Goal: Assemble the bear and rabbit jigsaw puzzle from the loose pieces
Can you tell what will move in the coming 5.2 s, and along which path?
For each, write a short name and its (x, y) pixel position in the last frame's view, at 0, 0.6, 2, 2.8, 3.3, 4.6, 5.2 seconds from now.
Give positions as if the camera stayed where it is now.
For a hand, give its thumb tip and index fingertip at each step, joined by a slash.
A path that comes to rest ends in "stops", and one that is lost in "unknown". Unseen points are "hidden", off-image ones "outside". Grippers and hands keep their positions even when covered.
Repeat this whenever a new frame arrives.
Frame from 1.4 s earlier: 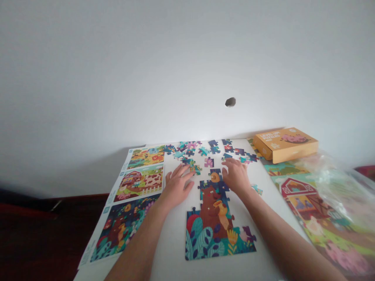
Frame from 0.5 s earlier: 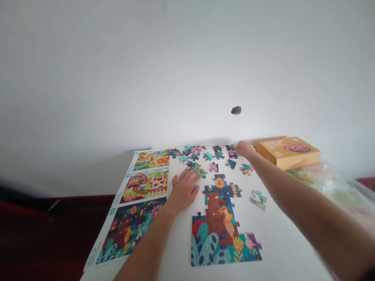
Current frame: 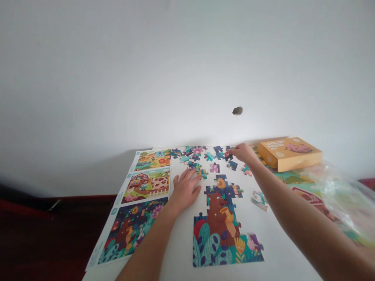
navy puzzle piece with red figure: (229, 155) (202, 196) (203, 208) (203, 206) (203, 208) (203, 204) (203, 204)
left hand: (198, 185)/(202, 176) (199, 188)/(203, 186) (206, 210)/(210, 204) (205, 210)/(209, 204) (204, 209)/(209, 209) (199, 179)/(198, 178) (198, 184)/(201, 182)
right hand: (227, 152)/(233, 157) (208, 184)/(210, 188) (208, 185)/(209, 187) (208, 185)/(209, 187) (208, 185)/(209, 187) (208, 188)/(203, 181) (208, 188)/(202, 184)

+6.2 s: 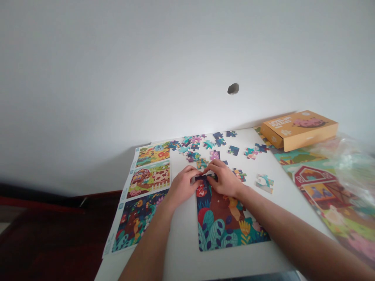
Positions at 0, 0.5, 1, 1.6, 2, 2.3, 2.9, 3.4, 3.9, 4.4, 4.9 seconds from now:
left hand: (200, 180)/(204, 176) (200, 180)/(204, 177) (201, 181)/(205, 177) (200, 181)/(204, 178) (204, 183)/(206, 173) (211, 189)/(215, 179) (211, 190)/(214, 181) (202, 177)/(202, 167) (202, 178)/(202, 166) (191, 174)/(200, 166) (196, 174)/(202, 168)
right hand: (210, 177)/(203, 174) (208, 180)/(205, 181) (209, 179)/(205, 180) (211, 181)/(204, 183) (215, 174)/(210, 174) (224, 166)/(219, 163) (222, 166)/(218, 164) (220, 168)/(217, 166) (222, 168)/(219, 164) (222, 167)/(217, 165) (222, 169)/(211, 161)

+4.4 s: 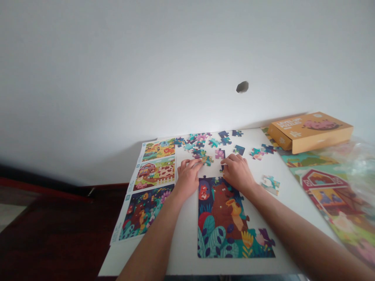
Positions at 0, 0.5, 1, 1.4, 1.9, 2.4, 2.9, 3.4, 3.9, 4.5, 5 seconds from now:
pink puzzle piece: (220, 154) (220, 154) (220, 154) (219, 153) (216, 155) (216, 153) (216, 153) (229, 149) (235, 148) stops
green and orange puzzle piece: (209, 161) (209, 161) (209, 161) (209, 161) (206, 160) (206, 159) (208, 159) (217, 152) (221, 150) stops
navy and green leafy puzzle piece: (199, 154) hidden hidden hidden hidden hidden hidden hidden (204, 157) (211, 161) (211, 163)
left hand: (195, 171)/(205, 164) (201, 172)/(207, 166) (203, 172)/(208, 166) (206, 175)/(210, 167) (205, 174)/(206, 165) (205, 175)/(207, 164) (206, 176)/(209, 164) (206, 175)/(205, 163) (206, 174)/(206, 163) (210, 177)/(214, 170) (238, 207)/(227, 171)
right hand: (227, 166)/(222, 164) (227, 168)/(216, 160) (225, 171)/(214, 162) (231, 167)/(222, 153) (229, 168)/(219, 157) (223, 166)/(218, 160) (216, 171)/(209, 163) (221, 165)/(219, 158) (230, 163)/(222, 155) (218, 169)/(214, 163) (221, 167)/(216, 166)

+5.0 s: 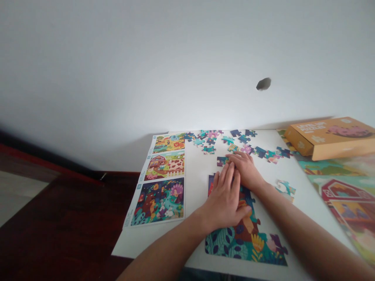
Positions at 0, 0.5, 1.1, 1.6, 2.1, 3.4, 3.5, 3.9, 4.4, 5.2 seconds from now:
light teal and white puzzle piece: (198, 142) (198, 142) (198, 142) (198, 142) (198, 142) (198, 142) (198, 142) (197, 142) (198, 152) (263, 194)
navy and green leafy puzzle piece: (222, 162) (224, 161) (226, 159) (229, 158) (228, 152) stops
left hand: (249, 208)/(240, 171) (252, 220)/(243, 172) (252, 217)/(244, 175) (253, 216)/(245, 183) (254, 218)/(246, 184) (249, 209)/(246, 184) (248, 207)/(246, 184) (247, 206)/(246, 187) (247, 206)/(248, 185) (244, 203)/(246, 184)
right hand: (231, 166)/(227, 164) (230, 164)/(225, 158) (232, 159)/(230, 157) (249, 155)/(245, 151) (232, 164)/(227, 157) (249, 153)/(243, 148) (237, 153)/(232, 149) (199, 152)/(198, 144) (200, 156)/(198, 148) (262, 191)/(258, 185)

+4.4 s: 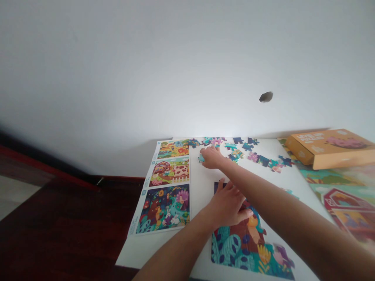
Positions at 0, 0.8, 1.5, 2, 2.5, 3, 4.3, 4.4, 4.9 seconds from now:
light teal and white puzzle piece: (202, 158) (269, 202) (276, 225) (285, 213) (283, 195) (279, 207) (277, 202) (278, 202) (282, 200)
dark teal patterned puzzle piece: (219, 158) (219, 158) (219, 158) (219, 158) (219, 158) (219, 158) (217, 166) (216, 167) (270, 206)
left hand: (253, 213)/(253, 192) (250, 210)/(251, 191) (249, 208)/(252, 190) (250, 210)/(252, 191) (249, 212)/(251, 191) (243, 205)/(246, 188) (215, 170)/(215, 165) (214, 170)/(213, 162) (258, 202)/(254, 201)
right hand: (204, 162)/(203, 154) (268, 198)/(264, 193) (278, 220)/(276, 219) (290, 211)/(287, 206) (288, 194)/(287, 190) (285, 203)/(284, 203) (286, 199)/(285, 199) (288, 198)/(286, 198) (272, 211)/(267, 207)

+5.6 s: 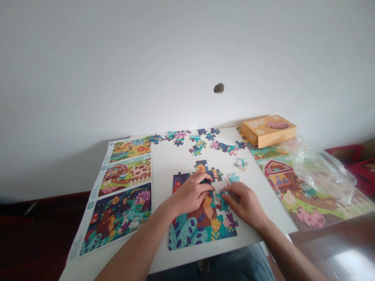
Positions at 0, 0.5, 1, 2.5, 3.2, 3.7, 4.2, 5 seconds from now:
light teal and white puzzle piece: (233, 179) (233, 179) (233, 179) (233, 179) (228, 188) (228, 199) stops
left hand: (207, 189)/(216, 192) (208, 189)/(216, 192) (213, 206)/(218, 201) (211, 205)/(214, 212) (209, 204)/(211, 209) (210, 206)/(213, 208) (215, 212)/(224, 206) (215, 224)/(224, 205)
right hand: (225, 194)/(223, 193) (224, 194)/(222, 198) (225, 198)/(222, 194) (230, 207)/(225, 207) (235, 195)/(227, 188) (237, 206)/(227, 202) (235, 205)/(226, 198) (237, 185)/(240, 180)

